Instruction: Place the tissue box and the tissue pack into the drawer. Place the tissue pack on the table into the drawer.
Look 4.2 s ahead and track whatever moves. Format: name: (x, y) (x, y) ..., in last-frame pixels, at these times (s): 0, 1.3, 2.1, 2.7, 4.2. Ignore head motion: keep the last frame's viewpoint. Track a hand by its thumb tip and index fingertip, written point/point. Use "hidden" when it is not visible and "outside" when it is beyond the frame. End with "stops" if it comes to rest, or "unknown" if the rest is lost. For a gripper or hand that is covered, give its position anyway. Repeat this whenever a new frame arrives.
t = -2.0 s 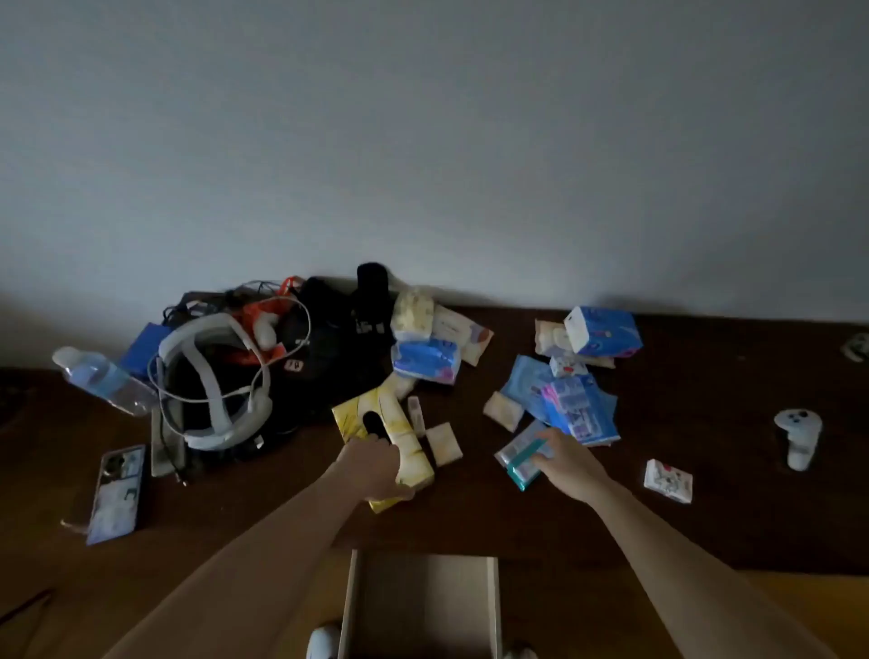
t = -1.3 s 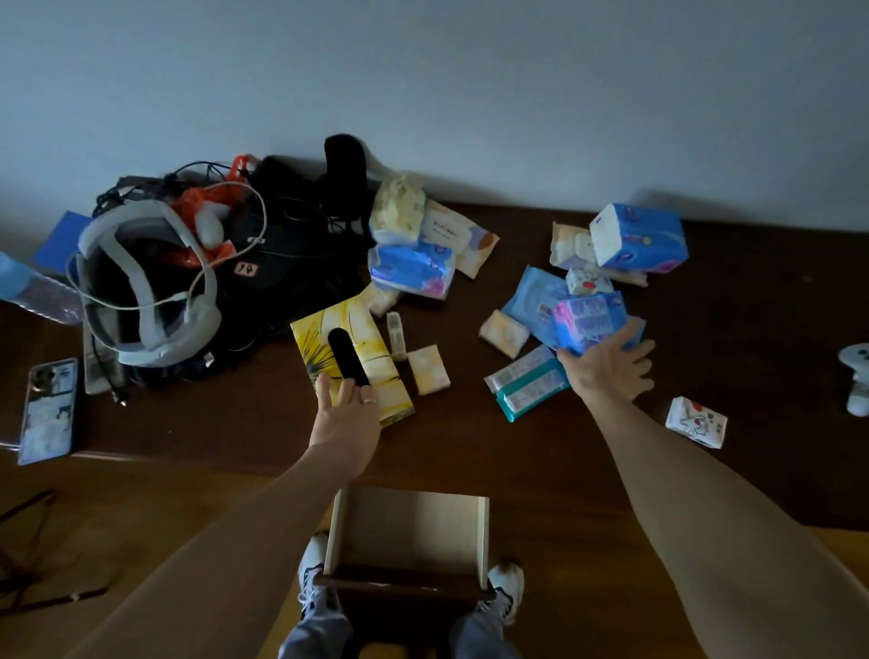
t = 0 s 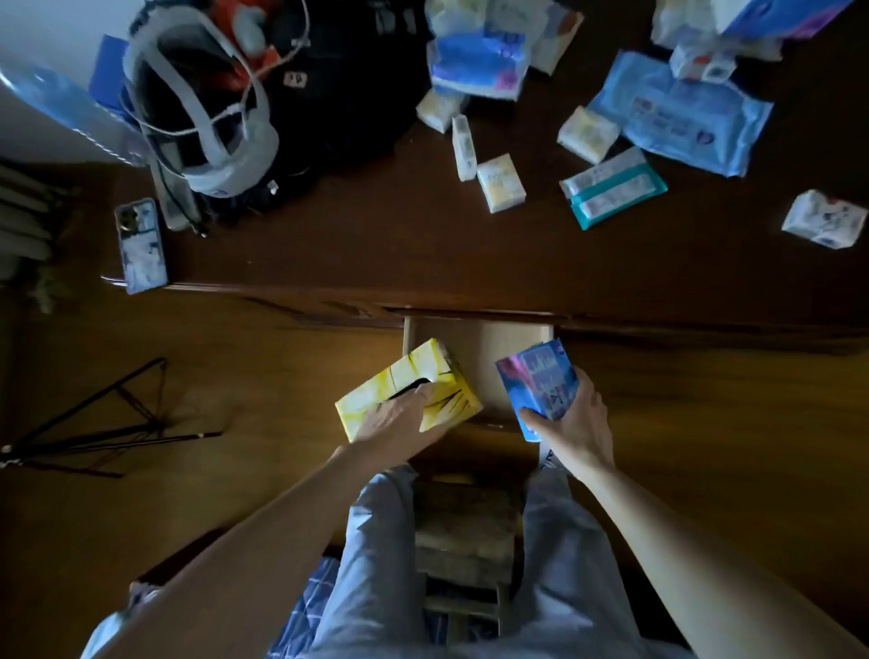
yellow tissue box: (407, 397) (443, 378) (442, 396) (443, 397) hidden
blue tissue pack: (539, 387) (496, 387) (488, 399) (487, 403) hidden
left hand: (451, 426)/(432, 384) (455, 396)/(459, 380) (451, 404)/(449, 403) (442, 394)/(442, 394) (582, 97)/(574, 51)
right hand: (519, 412)/(574, 371) (488, 391)/(523, 362) (481, 384)/(514, 363) (485, 377)/(496, 370) (685, 11)/outside

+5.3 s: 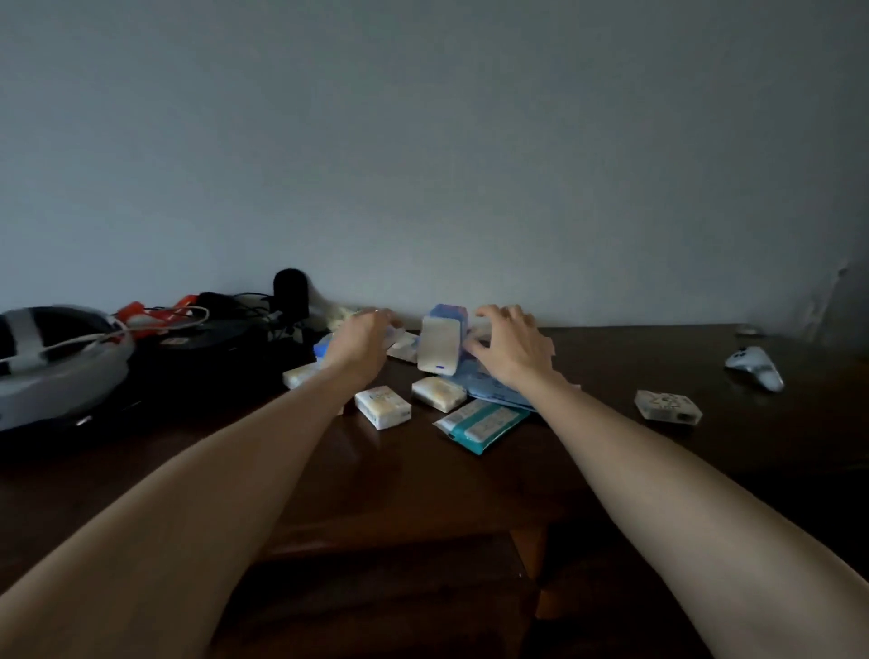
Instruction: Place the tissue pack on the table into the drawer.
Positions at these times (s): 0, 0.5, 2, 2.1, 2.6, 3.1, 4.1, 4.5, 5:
blue tissue pack: (443, 340) (394, 338) outside outside outside outside outside outside outside
crumpled blue tissue pack: (330, 349) (345, 373) outside outside outside outside stops
left hand: (387, 337)/(396, 330) (340, 378)/(349, 364) outside outside outside outside outside outside outside
right hand: (470, 339)/(481, 313) (368, 342)/(415, 325) outside outside outside outside outside outside outside

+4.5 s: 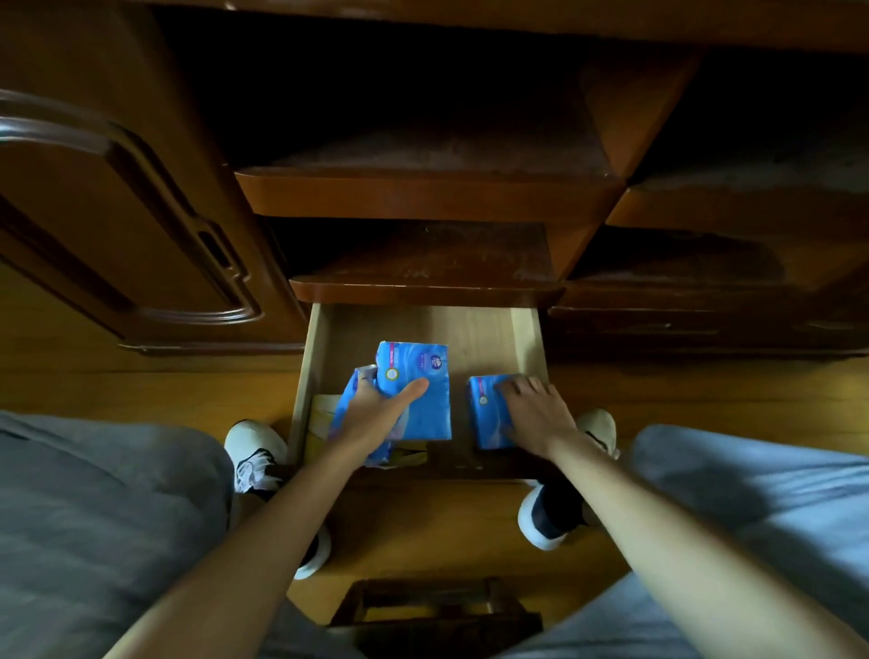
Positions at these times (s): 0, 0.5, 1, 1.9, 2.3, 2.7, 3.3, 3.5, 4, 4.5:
blue tissue pack: (414, 390) (409, 405) (458, 398) (457, 424) (459, 428) stops
blue tissue pack: (497, 412) (506, 433) stops
crumpled blue tissue pack: (356, 412) (356, 412) (356, 412) (381, 406) (383, 406) (384, 403) (385, 405) (386, 405) (377, 409) (386, 379)
left hand: (424, 382)/(397, 374) (422, 388)/(396, 384) (419, 380)/(421, 374) (386, 416)/(379, 378) (386, 418)/(379, 379) (386, 416)/(378, 379) (387, 420)/(380, 381) (387, 418)/(379, 380) (357, 378)/(335, 361) (376, 386)/(367, 382)
right hand: (502, 426)/(498, 382) (478, 438)/(481, 403) (449, 384)/(456, 352) (465, 450)/(460, 380) (460, 436)/(474, 378) (438, 421)/(444, 419) (446, 397)/(458, 409) (456, 381)/(465, 354) (436, 394)/(445, 378) (422, 390)/(420, 377)

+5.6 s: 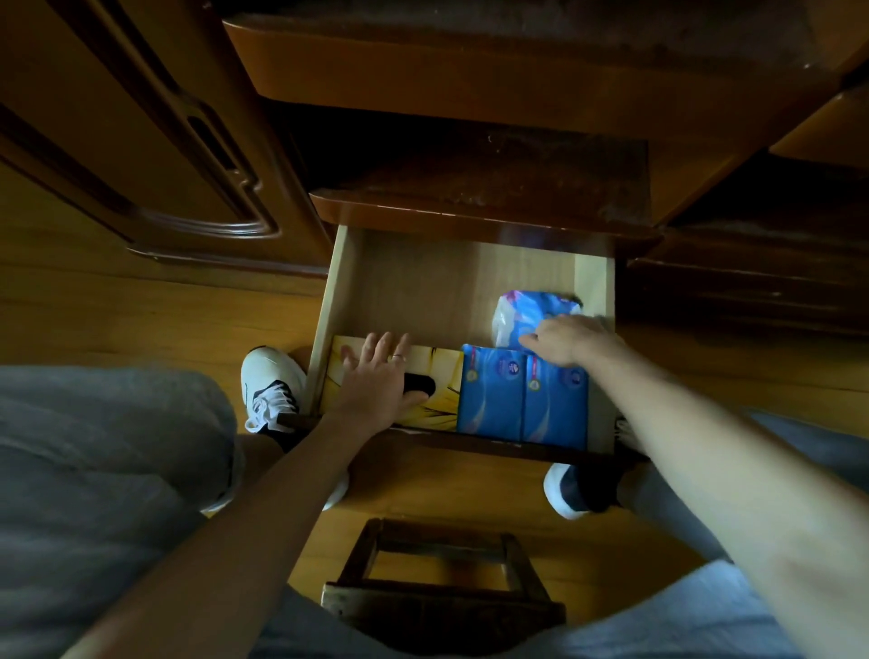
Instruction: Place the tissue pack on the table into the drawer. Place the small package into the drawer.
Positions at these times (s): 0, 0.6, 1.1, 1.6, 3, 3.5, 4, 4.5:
teal and white wipes packet: hidden hidden hidden hidden outside (552, 292) (457, 324) (470, 318)
small yellow pocket tissue pack: hidden hidden hidden hidden outside (410, 341) (408, 346) (406, 331)
small yellow pocket tissue pack: hidden hidden hidden hidden outside (450, 286) (416, 335) (414, 321)
left hand: (425, 389)/(404, 330) (427, 387)/(404, 328) (429, 375)/(420, 312) unknown
right hand: (523, 331)/(542, 340) (515, 337)/(524, 331) (522, 328)/(518, 302) unknown

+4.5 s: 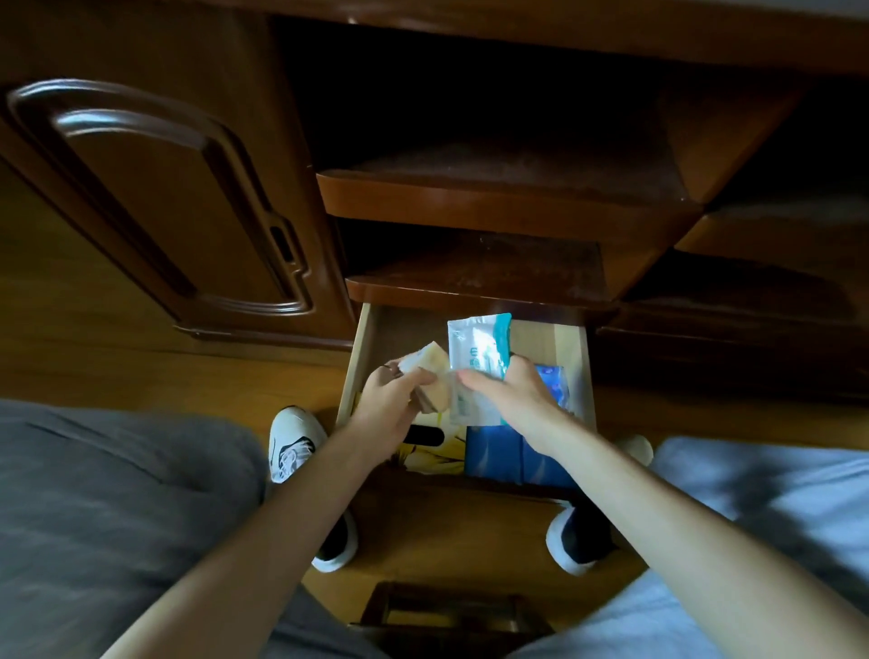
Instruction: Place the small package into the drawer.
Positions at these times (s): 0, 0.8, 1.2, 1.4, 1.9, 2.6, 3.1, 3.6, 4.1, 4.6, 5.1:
teal and white wipes packet: (478, 364) (496, 394) (488, 393) (490, 393) (488, 397) (493, 382) (445, 381) stops
small yellow pocket tissue pack: (426, 378) (402, 377) (422, 359) (412, 384) hidden hidden (385, 383) stops
small yellow pocket tissue pack: (432, 371) (402, 376) (421, 362) (412, 387) hidden hidden hidden hidden hidden hidden hidden
white and yellow pocket tissue pack: outside outside outside outside outside outside outside outside outside (480, 4) (466, 149)
left hand: (436, 378)/(419, 364) (396, 373)/(384, 355) (415, 361)/(422, 341) (407, 388)/(406, 371) (412, 378)/(390, 390) (403, 353)/(401, 344) (367, 387)/(374, 377) (463, 123)/(480, 119) outside outside outside
right hand: (458, 365)/(475, 365) (499, 380)/(493, 379) (492, 379)/(490, 379) (494, 381)/(495, 386) (492, 384)/(491, 390) (507, 372)/(502, 359) (484, 384)/(467, 333) (577, 217)/(558, 204) outside outside outside

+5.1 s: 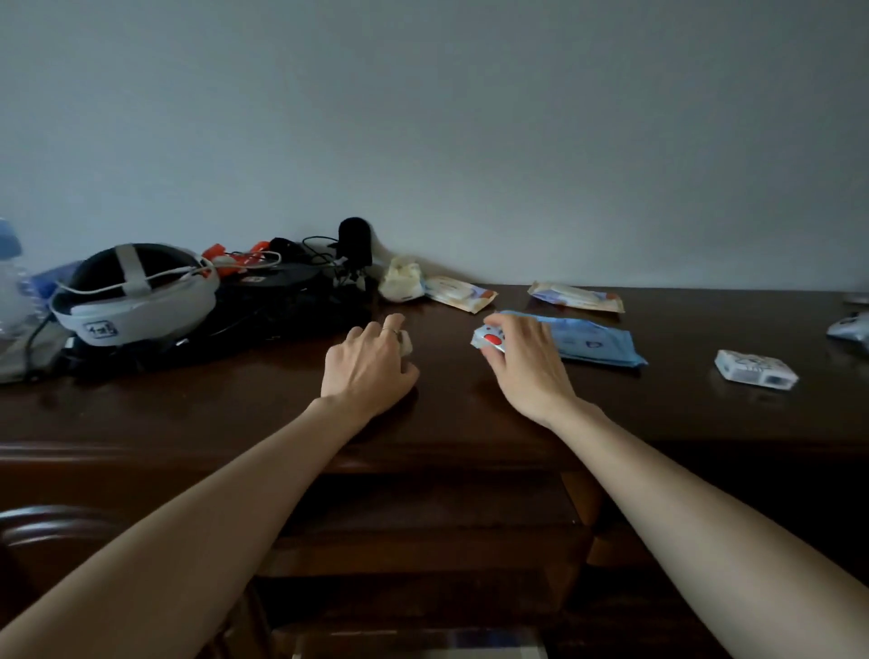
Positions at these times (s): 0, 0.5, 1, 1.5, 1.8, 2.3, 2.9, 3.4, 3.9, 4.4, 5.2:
pale yellow pocket tissue pack: (403, 342) outside outside outside outside outside outside outside outside outside outside
white and yellow pocket tissue pack: (370, 546) outside outside outside outside outside outside outside outside outside outside
white pocket tissue pack with red print: (489, 338) (486, 582) outside outside outside outside outside outside outside outside outside
left hand: (408, 363)/(397, 321) (386, 655)/(402, 649) outside outside outside outside outside outside outside outside outside
right hand: (484, 344)/(489, 318) (489, 594)/(488, 560) outside outside outside outside outside outside outside outside outside

